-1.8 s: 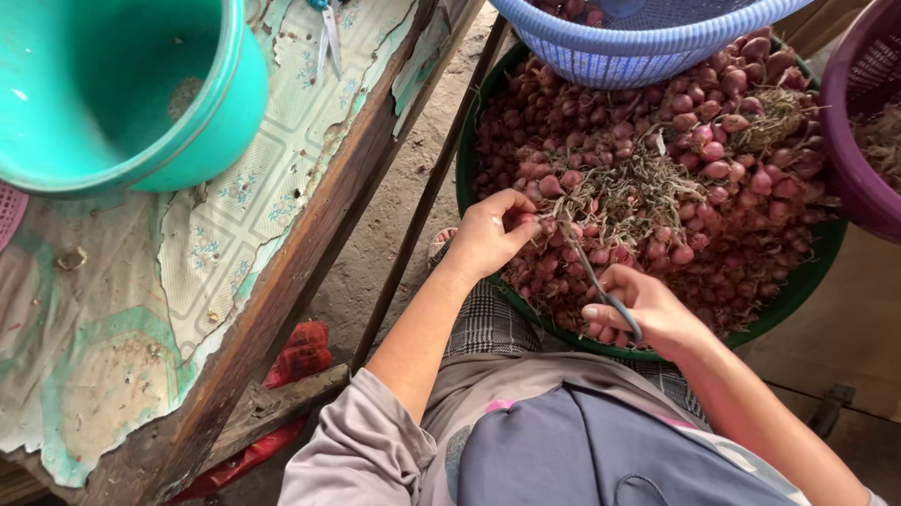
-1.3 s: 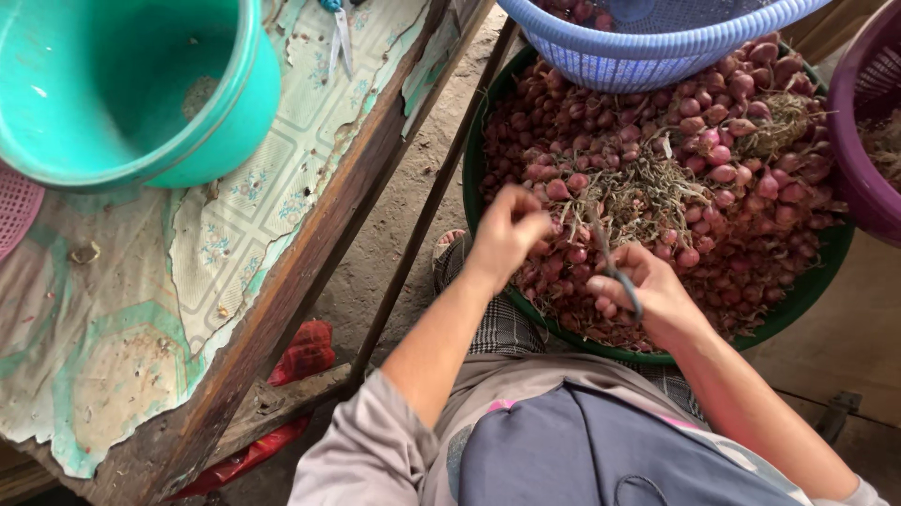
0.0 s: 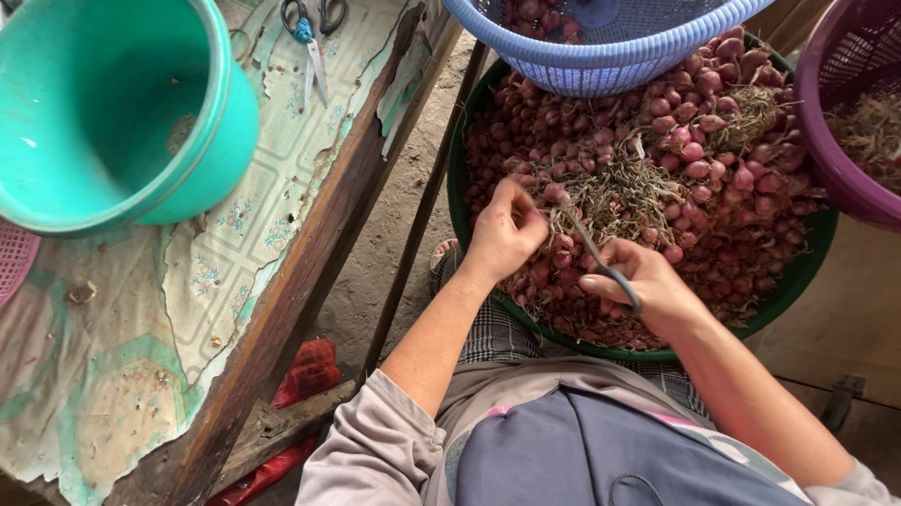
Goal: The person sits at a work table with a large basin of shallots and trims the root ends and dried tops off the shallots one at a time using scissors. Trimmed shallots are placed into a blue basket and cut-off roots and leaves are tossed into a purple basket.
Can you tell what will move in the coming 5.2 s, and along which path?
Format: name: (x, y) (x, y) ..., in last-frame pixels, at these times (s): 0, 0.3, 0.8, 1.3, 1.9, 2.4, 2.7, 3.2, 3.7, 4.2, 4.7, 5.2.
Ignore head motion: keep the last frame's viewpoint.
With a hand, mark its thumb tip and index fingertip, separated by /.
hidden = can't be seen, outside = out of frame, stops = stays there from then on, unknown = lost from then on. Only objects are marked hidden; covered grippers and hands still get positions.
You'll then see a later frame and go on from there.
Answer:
dark-handled scissors: (598, 259) (617, 249) (606, 237) (634, 246) (594, 248) (601, 238) (640, 237) (624, 242) (583, 179) (567, 198) (528, 256) (538, 199)
small red shallot: (524, 219) (551, 194) (543, 206) (543, 210) (542, 215) (549, 209) outside hidden hidden hidden hidden hidden
left hand: (543, 217)/(534, 211) (556, 198)/(546, 184) (566, 206)/(558, 208) (556, 216)/(558, 207) (559, 212)/(550, 210) (571, 208)/(562, 207) (683, 18)/outside (642, 211)/(622, 188) (543, 221)/(538, 192) (347, 352)/(342, 354) unknown
right hand: (582, 279)/(596, 269) (603, 265)/(612, 263) (591, 253)/(597, 250) (623, 267)/(625, 259) (575, 262)/(588, 264) (579, 253)/(592, 245) (618, 248)/(623, 239) (599, 225)/(621, 190) (561, 205)/(582, 164) (555, 223)/(570, 177) (548, 256)/(535, 234) (541, 218)/(541, 180)

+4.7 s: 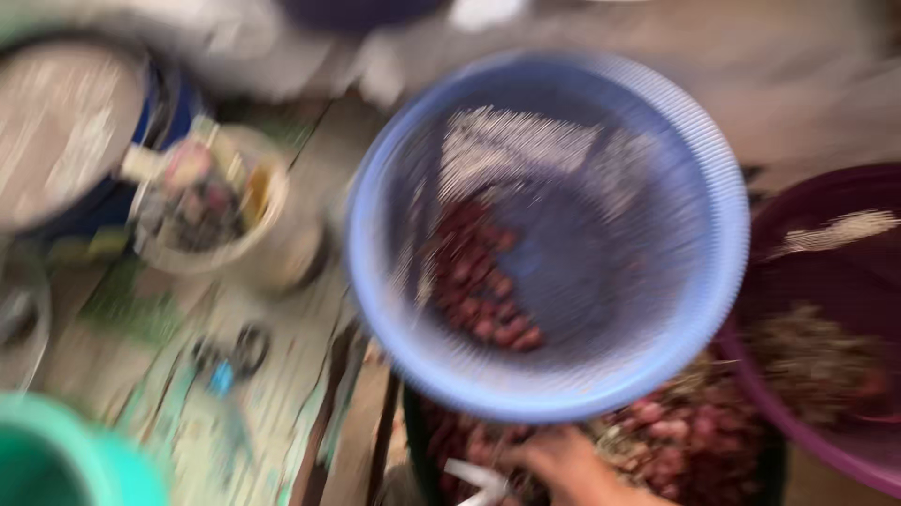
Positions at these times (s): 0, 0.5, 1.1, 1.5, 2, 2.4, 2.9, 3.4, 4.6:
dark-handled scissors: (504, 486) (504, 454) (595, 435) (642, 439) outside (555, 495) (564, 503) outside outside
small red shallot: hidden hidden hidden (505, 462) (508, 447) (517, 470) (518, 480) (496, 453) (506, 465)
right hand: (525, 479)/(505, 457) (512, 471)/(504, 435) (606, 460)/(614, 421) (621, 473)/(654, 432) outside outside/(563, 504) outside/(564, 498) outside outside

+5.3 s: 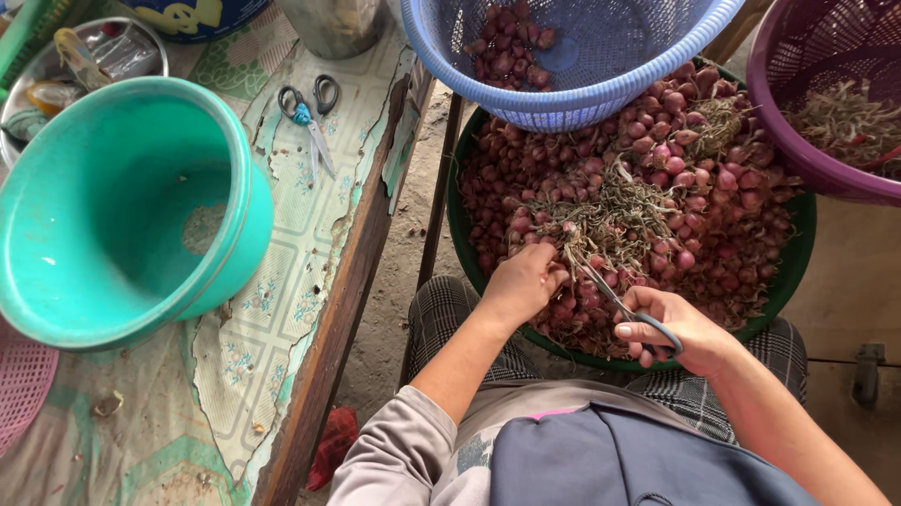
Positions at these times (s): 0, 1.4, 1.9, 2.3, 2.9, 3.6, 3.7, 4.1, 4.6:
dark-handled scissors: (628, 312) (617, 317) (585, 292) (602, 302) (589, 289) (635, 281) (620, 282) (600, 305) (589, 302)
small red shallot: (553, 271) (539, 255) (542, 265) (546, 258) (534, 253) (572, 2) (572, 2) hidden hidden
small red shallot: hidden hidden hidden hidden hidden hidden hidden (529, 239) (551, 270)
left hand: (561, 270)/(549, 260) (547, 264)/(539, 258) (549, 267)/(537, 263) (542, 246)/(537, 249) (556, 254)/(543, 251) (545, 242)/(542, 230) (547, 253)/(546, 226) (532, 234)/(525, 229) (554, 271)/(547, 265)
right hand: (620, 330)/(625, 323) (608, 332)/(616, 324) (573, 305)/(589, 298) (588, 315)/(602, 312) (577, 302)/(589, 296) (623, 301)/(626, 292) (613, 302)/(617, 293) (588, 321)/(594, 314) (570, 314)/(588, 304)

